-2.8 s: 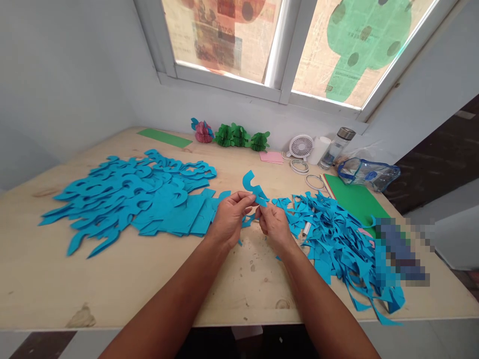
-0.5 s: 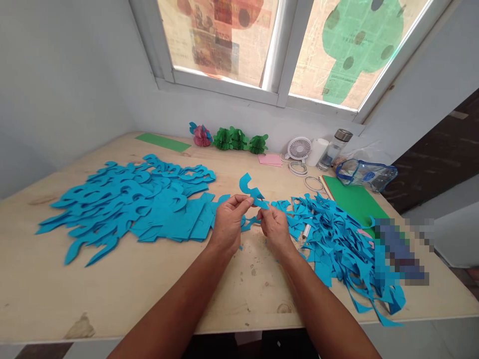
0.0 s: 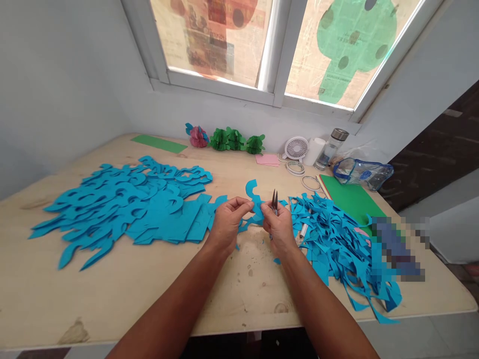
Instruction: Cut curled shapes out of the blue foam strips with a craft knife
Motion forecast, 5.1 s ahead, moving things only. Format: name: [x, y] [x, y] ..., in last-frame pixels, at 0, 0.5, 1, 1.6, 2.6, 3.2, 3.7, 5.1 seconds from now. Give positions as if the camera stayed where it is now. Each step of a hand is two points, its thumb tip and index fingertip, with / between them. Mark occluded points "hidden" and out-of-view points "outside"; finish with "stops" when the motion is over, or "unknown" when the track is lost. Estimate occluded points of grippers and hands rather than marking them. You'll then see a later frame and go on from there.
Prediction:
curled blue foam cutout: [253, 195] [242, 190] [208, 187] hidden hidden hidden hidden hidden
rectangular blue foam strip: [155, 212] [155, 212] [155, 212] [155, 212] [155, 212] [162, 197] [251, 211] [242, 187]
small dark craft snips: [275, 202] [283, 202] [282, 202] [278, 203] [276, 204] [274, 203] hidden [262, 209]
left hand: [255, 204]/[251, 209] [245, 197]/[242, 200] [211, 196]/[206, 192] [144, 210]/[146, 211] [145, 216]/[145, 214] [155, 202]/[155, 204] [252, 214]/[248, 221] [254, 197]/[246, 201]
right hand: [262, 204]/[265, 210] [271, 200]/[273, 202] [270, 202]/[273, 206] [266, 202]/[267, 207] stops

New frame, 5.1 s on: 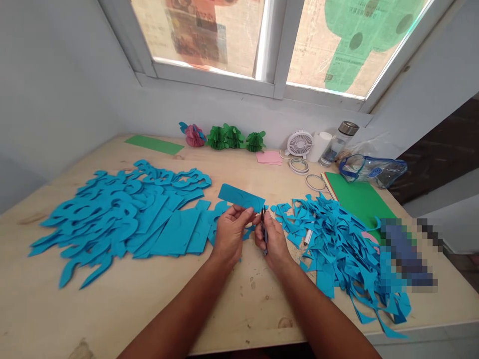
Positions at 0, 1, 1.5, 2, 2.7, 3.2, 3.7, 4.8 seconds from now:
rectangular blue foam strip: [242, 198] [239, 204] [240, 204] [240, 205] [240, 205] [236, 206] stops
left hand: [255, 210]/[247, 212] [255, 211]/[250, 214] [255, 212]/[251, 215] [256, 213]/[254, 219] [257, 214]/[251, 219] [256, 213]/[252, 219] [255, 215]/[249, 227] [254, 216]/[244, 228]
right hand: [266, 212]/[256, 226] [263, 213]/[257, 237] [263, 213]/[258, 237] [264, 213]/[260, 236] [263, 213]/[256, 231] [261, 214]/[253, 231] [259, 216]/[251, 233] [257, 216]/[250, 234]

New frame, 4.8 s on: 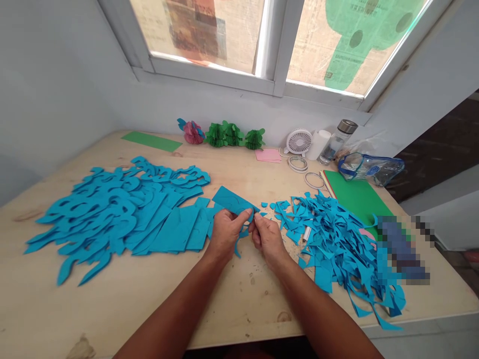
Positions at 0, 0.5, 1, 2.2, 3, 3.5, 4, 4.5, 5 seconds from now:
rectangular blue foam strip: [235, 203] [236, 201] [239, 202] [244, 202] [247, 202] stops
left hand: [254, 212]/[244, 225] [252, 211]/[242, 222] [254, 211]/[247, 220] [255, 211]/[253, 216] [255, 213]/[251, 214] [255, 214]/[252, 217] stops

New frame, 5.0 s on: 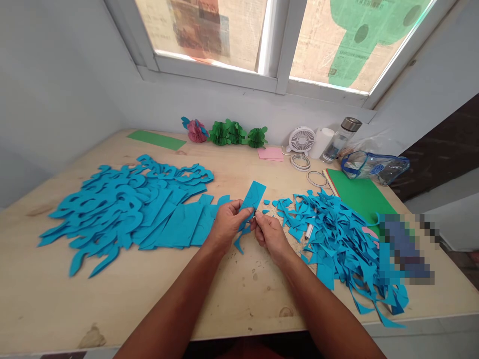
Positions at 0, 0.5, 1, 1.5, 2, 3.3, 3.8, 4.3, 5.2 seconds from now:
small dark craft snips: [257, 216] [257, 216] [257, 217] [257, 218] [259, 216] [266, 221] stops
right hand: [257, 211]/[253, 229] [258, 210]/[253, 229] [257, 211]/[254, 230] [255, 212]/[254, 231] [258, 210]/[254, 230] [262, 210]/[263, 231] [262, 209]/[261, 231] [262, 211]/[264, 233] [263, 210]/[264, 235]

